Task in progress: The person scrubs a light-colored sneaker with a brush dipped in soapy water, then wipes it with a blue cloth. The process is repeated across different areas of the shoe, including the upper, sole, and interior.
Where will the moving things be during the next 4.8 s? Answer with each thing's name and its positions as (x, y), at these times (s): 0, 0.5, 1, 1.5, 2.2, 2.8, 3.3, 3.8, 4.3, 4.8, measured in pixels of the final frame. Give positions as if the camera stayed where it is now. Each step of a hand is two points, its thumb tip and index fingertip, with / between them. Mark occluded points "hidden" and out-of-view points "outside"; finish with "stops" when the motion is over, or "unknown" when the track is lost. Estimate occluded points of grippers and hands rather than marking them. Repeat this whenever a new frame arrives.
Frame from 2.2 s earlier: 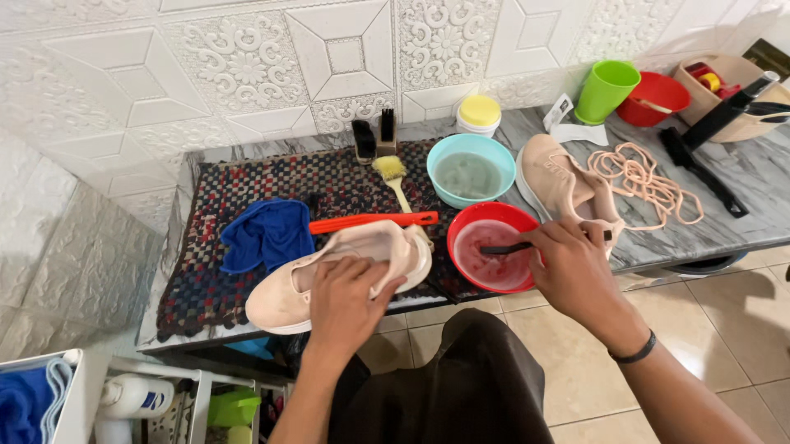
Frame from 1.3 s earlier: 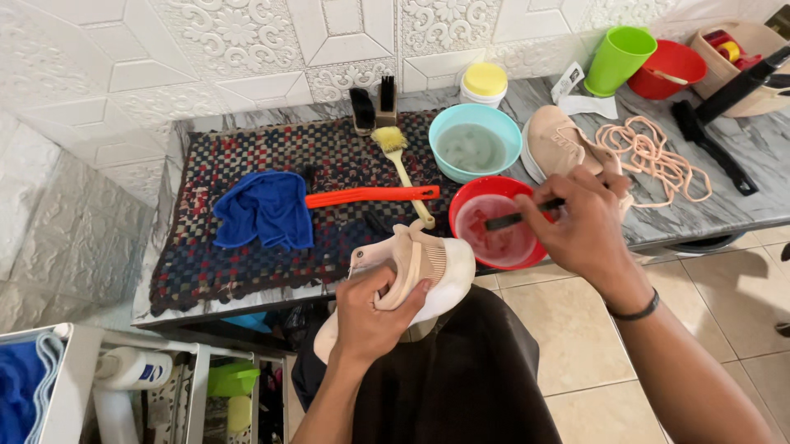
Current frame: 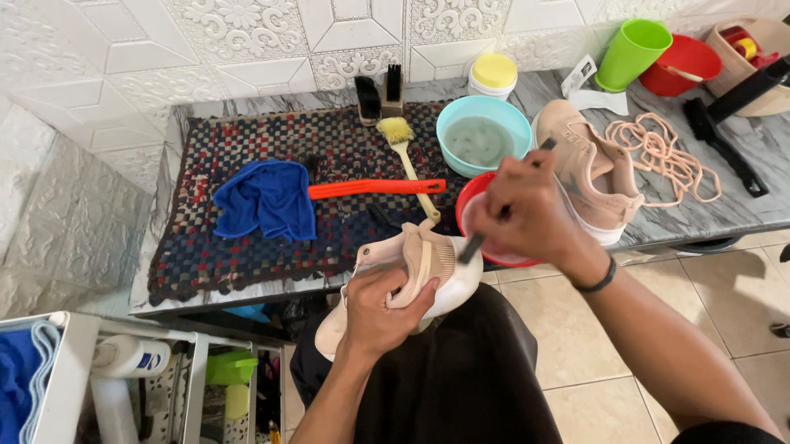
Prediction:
small black toothbrush-style brush: (502, 207) (501, 207) (499, 197) (495, 215) (493, 225) (493, 223) (522, 135) (537, 192) (542, 214) (516, 246)
left hand: (433, 278)/(399, 301) (434, 276)/(400, 301) (432, 277)/(397, 304) (422, 282)/(387, 307) (424, 290)/(384, 319) (421, 299)/(378, 327) (402, 296)/(359, 333) (404, 290)/(358, 327) (434, 300)/(390, 333) (434, 296)/(397, 331)
right hand: (473, 207)/(501, 220) (469, 206)/(498, 221) (469, 197)/(495, 211) (467, 212)/(496, 228) (472, 205)/(497, 234) (475, 208)/(497, 230) (527, 149)/(510, 132) (539, 198)/(524, 189) (517, 203)/(544, 220) (494, 235)/(522, 256)

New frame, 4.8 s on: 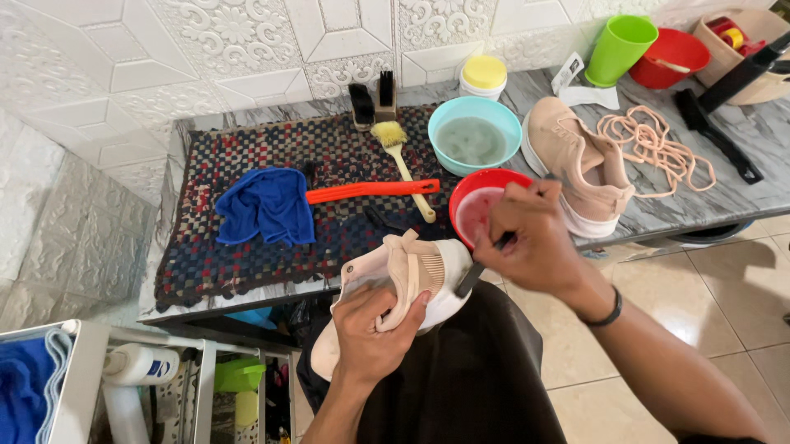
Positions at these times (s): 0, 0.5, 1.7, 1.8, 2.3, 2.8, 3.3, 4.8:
pale pink sneaker with white sole: (400, 294) (398, 291) (399, 306) (392, 312) (367, 301) (385, 294) (380, 287) (375, 284)
small black toothbrush-style brush: (504, 239) (506, 244) (505, 220) (509, 200) (514, 147) (523, 205) (533, 197) (449, 191)
left hand: (425, 290)/(390, 325) (421, 290)/(383, 325) (393, 302)/(365, 332) (372, 304)/(347, 332) (352, 279)/(337, 314) (381, 269)/(345, 308) (395, 259)/(363, 296) (396, 260)/(371, 293)
right hand: (482, 229)/(509, 248) (481, 228)/(513, 254) (497, 196)/(516, 223) (500, 181)/(518, 203) (520, 159)/(504, 146) (533, 214)/(513, 202) (537, 201)/(531, 198) (421, 195)/(445, 207)

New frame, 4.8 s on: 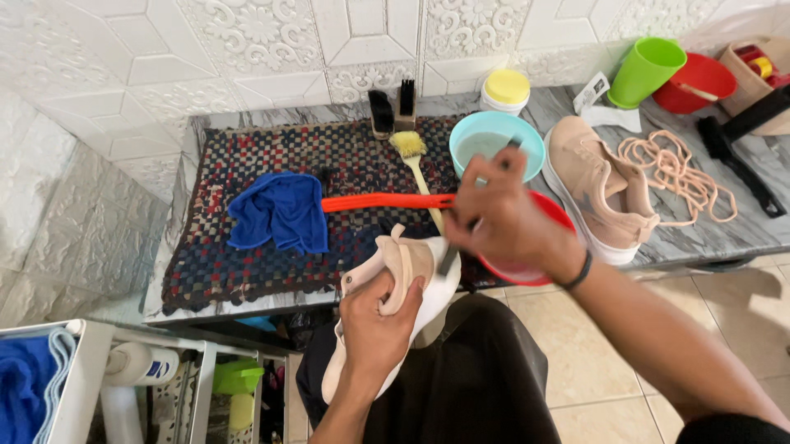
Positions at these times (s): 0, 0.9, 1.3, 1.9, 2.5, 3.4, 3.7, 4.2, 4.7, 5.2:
pale pink sneaker with white sole: (395, 302) (396, 306) (393, 306) (387, 310) (373, 314) (389, 315) (391, 320) (430, 296) stops
small black toothbrush-style brush: (478, 212) (492, 219) (488, 220) (462, 232) (446, 216) (545, 174) (567, 192) (563, 258) (562, 267) (560, 265)
left hand: (417, 279)/(390, 311) (410, 279)/(374, 320) (397, 284)/(362, 326) (384, 286)/(354, 327) (364, 282)/(347, 321) (384, 272)/(372, 303) (382, 272)/(388, 263) (427, 240)/(421, 226) (427, 247)/(425, 234) (421, 249)/(418, 234)
right hand: (448, 214)/(473, 229) (460, 210)/(486, 232) (455, 212)/(483, 232) (431, 223)/(456, 239) (418, 208)/(445, 225) (549, 182)/(533, 170) (570, 197)/(556, 181) (569, 268)/(555, 256) (568, 278)/(549, 261) (559, 275)/(549, 260)

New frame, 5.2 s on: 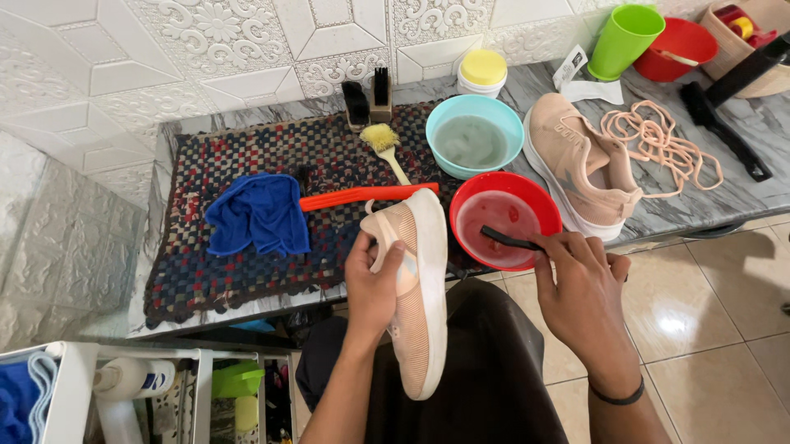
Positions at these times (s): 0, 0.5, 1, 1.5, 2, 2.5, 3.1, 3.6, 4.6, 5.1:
pale pink sneaker with white sole: (415, 291) (379, 306) (390, 306) (385, 307) stops
small black toothbrush-style brush: (541, 248) (532, 231) (475, 177) (440, 193) (447, 171) (458, 170) (452, 173) (450, 179) (467, 144) (509, 135)
left hand: (400, 243)/(396, 227) (383, 243)/(374, 263) (409, 253)/(403, 246) (399, 246)/(398, 242) (398, 250)/(396, 249) (392, 249)/(389, 251) (378, 254)/(376, 253) (376, 250)/(373, 260) (375, 252)/(371, 257) (370, 248)/(370, 252)
right hand: (540, 258)/(530, 243) (543, 240)/(534, 237) (438, 175)/(476, 188) (407, 199)/(441, 208) (415, 172)/(445, 187) (431, 163)/(459, 172) (418, 173)/(446, 180) (420, 176)/(444, 186) (442, 138)/(466, 147) (514, 146)/(503, 136)

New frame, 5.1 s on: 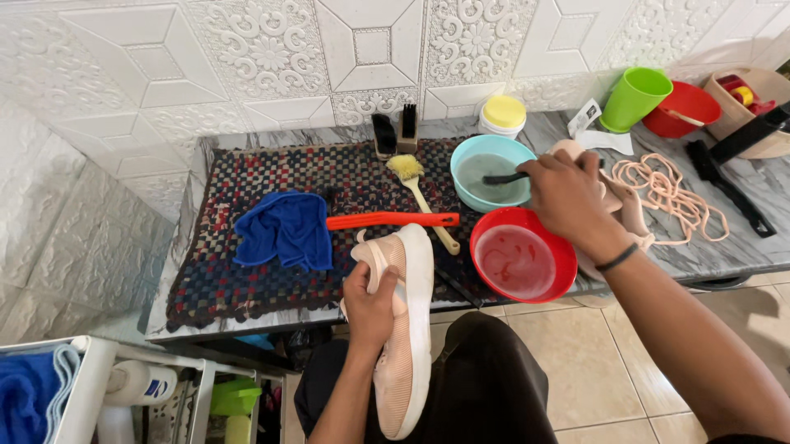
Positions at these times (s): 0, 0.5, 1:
small black toothbrush-style brush: (531, 174) (555, 240) (474, 208)
left hand: (393, 269)/(392, 273) (403, 257)/(402, 270) (409, 264)/(409, 266)
right hand: (535, 184)/(524, 175) (568, 254)/(547, 238) (440, 210)/(466, 224)

